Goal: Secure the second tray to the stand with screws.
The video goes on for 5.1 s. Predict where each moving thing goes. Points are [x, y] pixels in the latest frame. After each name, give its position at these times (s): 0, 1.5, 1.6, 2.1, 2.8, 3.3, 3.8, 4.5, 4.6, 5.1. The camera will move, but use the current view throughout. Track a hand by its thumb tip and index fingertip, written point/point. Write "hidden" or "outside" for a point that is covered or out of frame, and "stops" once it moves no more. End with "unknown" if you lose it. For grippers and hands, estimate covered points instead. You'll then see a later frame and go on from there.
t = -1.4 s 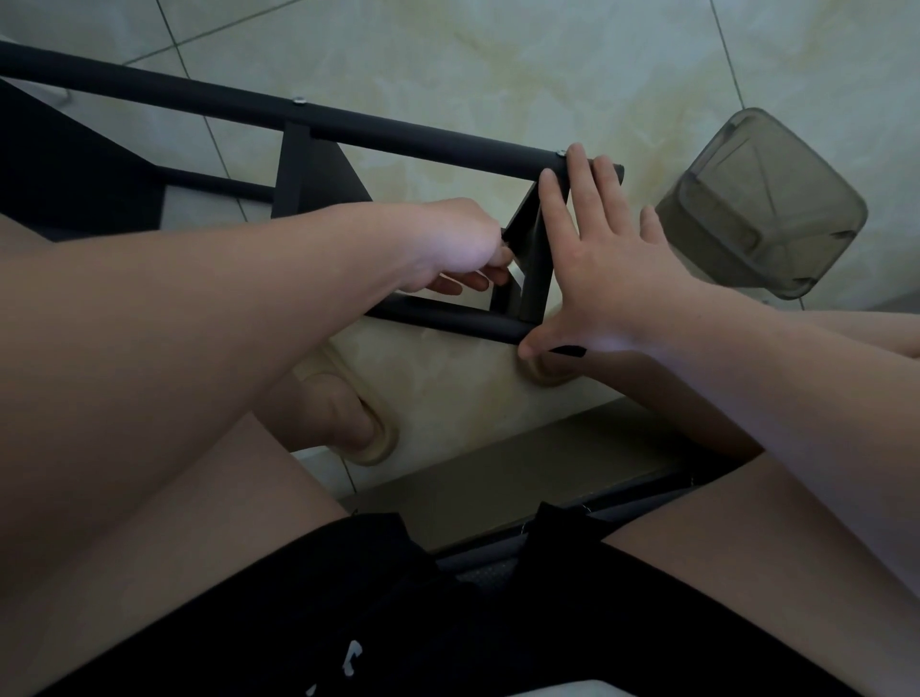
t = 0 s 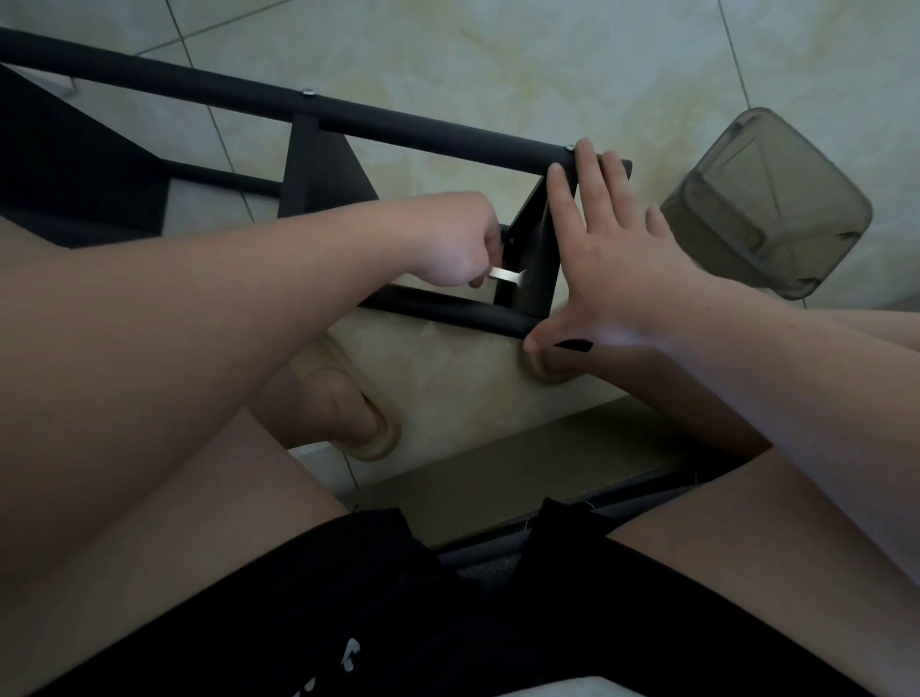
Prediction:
small silver wrench: [502, 274] [523, 257] [525, 255] [524, 262] [517, 266] [512, 271] [509, 276] [507, 292] [507, 294] [514, 269]
left hand: [477, 269]/[489, 283] [523, 237]/[521, 245] [524, 236]/[524, 244] [521, 247]/[526, 261] [506, 251]/[513, 263] [501, 252]/[507, 263] [498, 259]/[502, 271] [491, 287]/[495, 295] [493, 292]/[494, 298] [501, 262]/[512, 266]

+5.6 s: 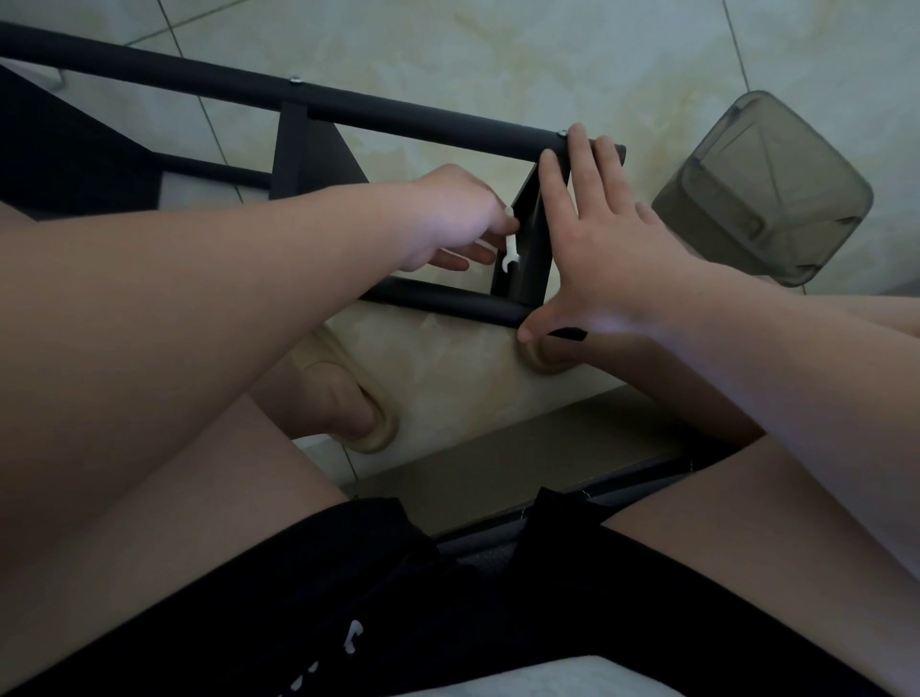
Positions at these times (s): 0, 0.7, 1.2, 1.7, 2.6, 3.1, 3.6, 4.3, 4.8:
black metal three-tier stand: [309, 158] [308, 159] [310, 158] [309, 153] [309, 153] [308, 160] [320, 235] [275, 152] outside
small silver wrench: [510, 244] [517, 239] [518, 249] [515, 253] [503, 268] [502, 281] [481, 199] [466, 79] outside
left hand: [516, 219]/[512, 222] [517, 218]/[520, 231] [516, 226]/[520, 237] [513, 231]/[514, 245] [489, 254]/[493, 272] [490, 278]/[487, 288] [467, 167]/[463, 186] [423, 75]/[434, 58] outside
right hand: [512, 338]/[547, 144] [510, 337]/[547, 143] [512, 336]/[547, 144] [511, 339]/[548, 146] [510, 338]/[547, 145] [513, 336]/[551, 146] [538, 194]/[577, 69] [521, 220]/[550, 130] [498, 105]/[534, 23]

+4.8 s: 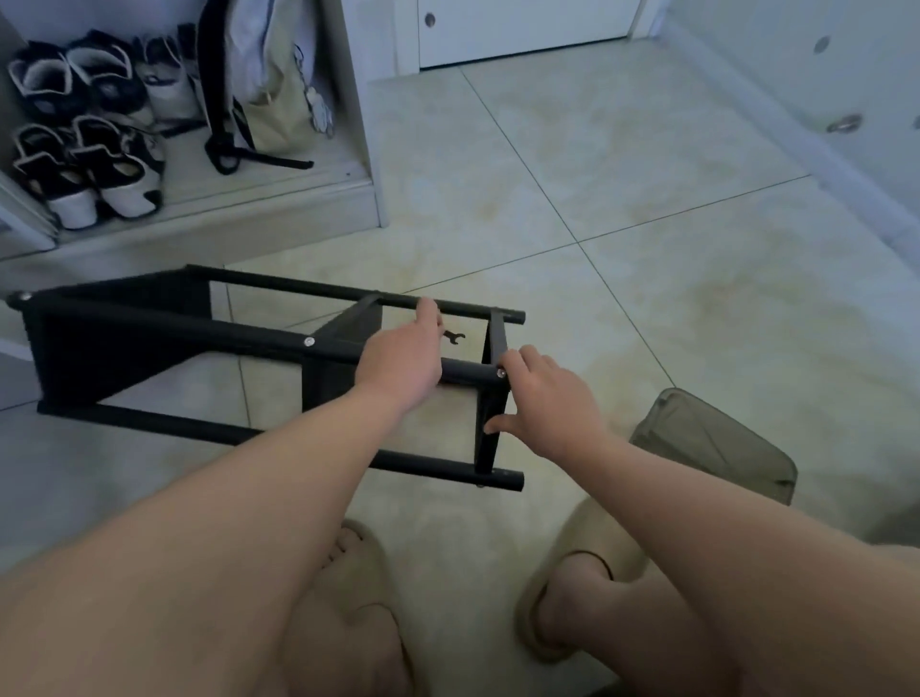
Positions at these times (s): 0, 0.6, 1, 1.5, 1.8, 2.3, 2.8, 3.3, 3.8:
black metal three-tier stand: [331, 366] [375, 353] [391, 326] [391, 326] [391, 326] [391, 326] [395, 341] stops
small silver wrench: [450, 336] [458, 412] [477, 388] [462, 372] [467, 381] [477, 397] [489, 408] [490, 400] [490, 398]
left hand: [423, 335]/[429, 331] [437, 412]/[446, 407] [466, 375]/[466, 388] [464, 368]/[456, 366] [464, 373]/[463, 371] [475, 385]/[476, 387] [489, 401]/[487, 403] [490, 391]/[494, 395] [489, 390]/[489, 391]
right hand: [484, 423]/[505, 373] [504, 448]/[502, 425] [544, 427]/[558, 347] [526, 432]/[547, 354] [499, 450]/[516, 366] [485, 447]/[489, 371] [482, 440]/[491, 366] stops

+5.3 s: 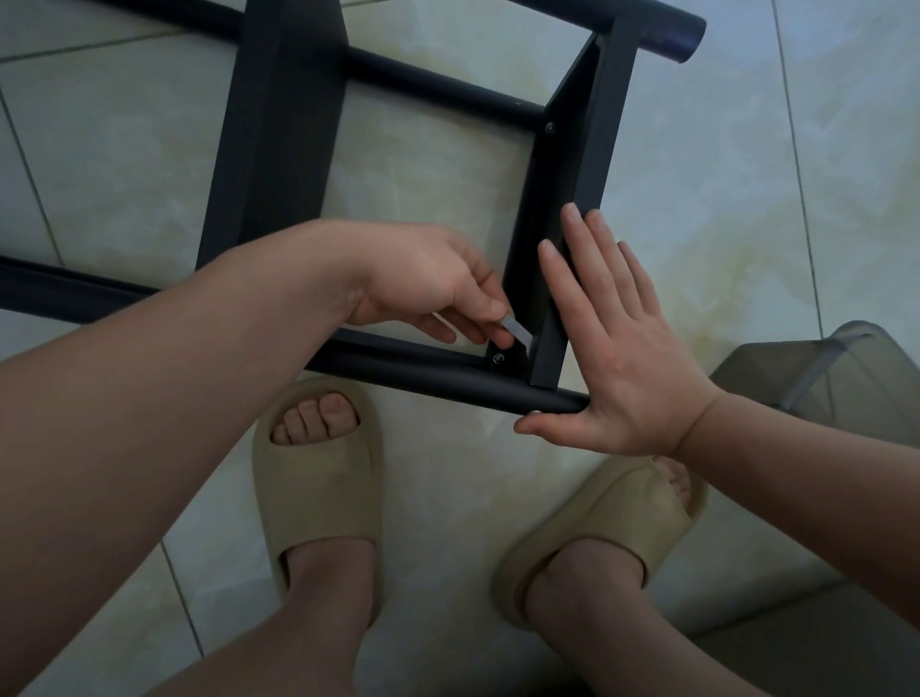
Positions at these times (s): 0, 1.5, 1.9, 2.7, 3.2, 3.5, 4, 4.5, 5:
black metal three-tier stand: [276, 151] [281, 163] [286, 164] [272, 158] [277, 155] [281, 155] [286, 157] [290, 162] [291, 162]
small silver wrench: [513, 328] [532, 312] [529, 300] [535, 300] [533, 309] [529, 314] [515, 322] [510, 331] [507, 343]
left hand: [498, 315]/[505, 324] [531, 303]/[536, 308] [530, 275]/[531, 283] [538, 279]/[539, 288] [536, 287]/[540, 297] [533, 293]/[529, 313] [506, 309]/[507, 320] [496, 319]/[499, 336] [487, 338]/[490, 353]

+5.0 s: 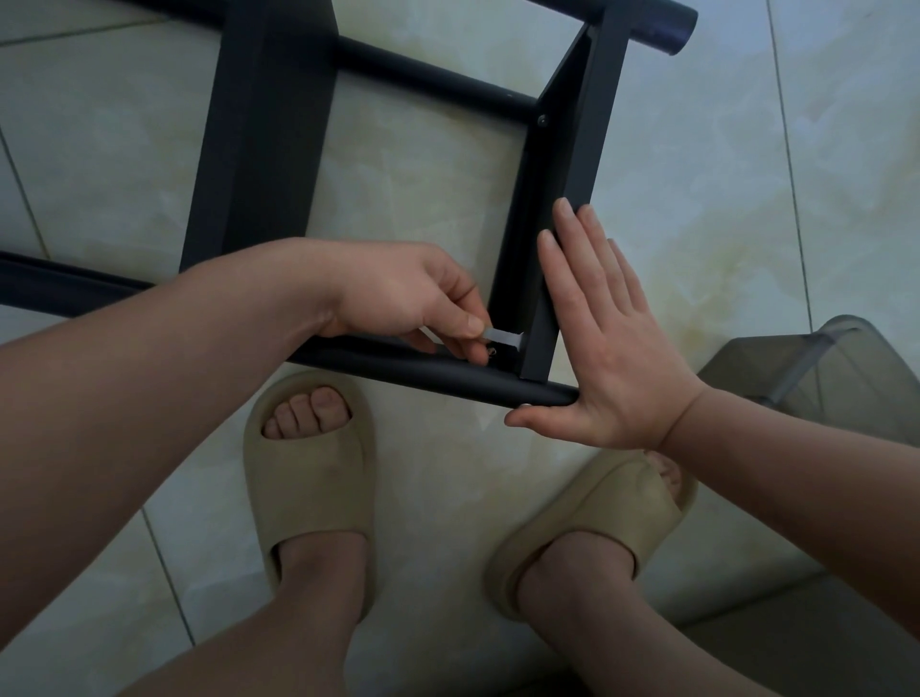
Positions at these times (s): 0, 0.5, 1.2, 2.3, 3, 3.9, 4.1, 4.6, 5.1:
small silver wrench: [497, 336] [496, 340] [513, 307] [516, 312] [519, 309] [517, 309] [513, 313] [502, 323] [497, 335]
left hand: [478, 331]/[481, 346] [475, 339]/[477, 355] [516, 293]/[515, 298] [519, 282]/[523, 292] [521, 289]/[521, 304] [514, 292]/[517, 307] [508, 296]/[510, 312] [484, 315]/[492, 329] [473, 336]/[483, 349]

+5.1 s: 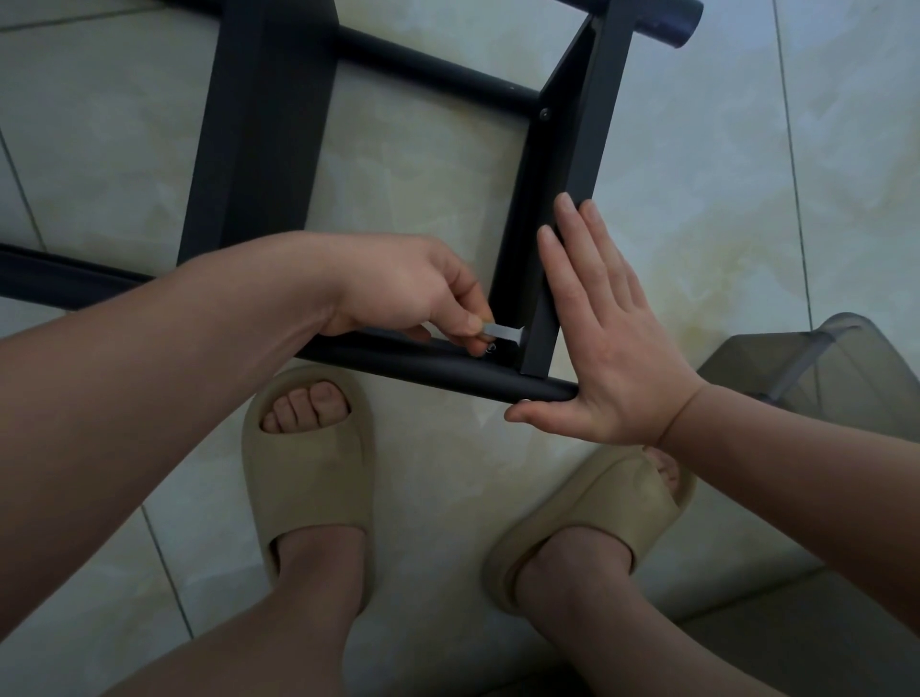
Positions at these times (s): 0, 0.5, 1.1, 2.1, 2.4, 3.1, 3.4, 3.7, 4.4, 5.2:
black metal three-tier stand: [263, 141] [258, 127] [259, 188] hidden outside outside outside outside outside outside
small silver wrench: [497, 331] [477, 306] outside [388, 657] outside outside outside outside outside outside
left hand: [473, 331]/[483, 344] [445, 299]/[459, 319] outside [261, 634]/[287, 653] outside outside outside outside outside outside
right hand: [497, 388]/[546, 229] [497, 409]/[539, 229] [607, 72]/outside outside outside outside outside outside outside outside

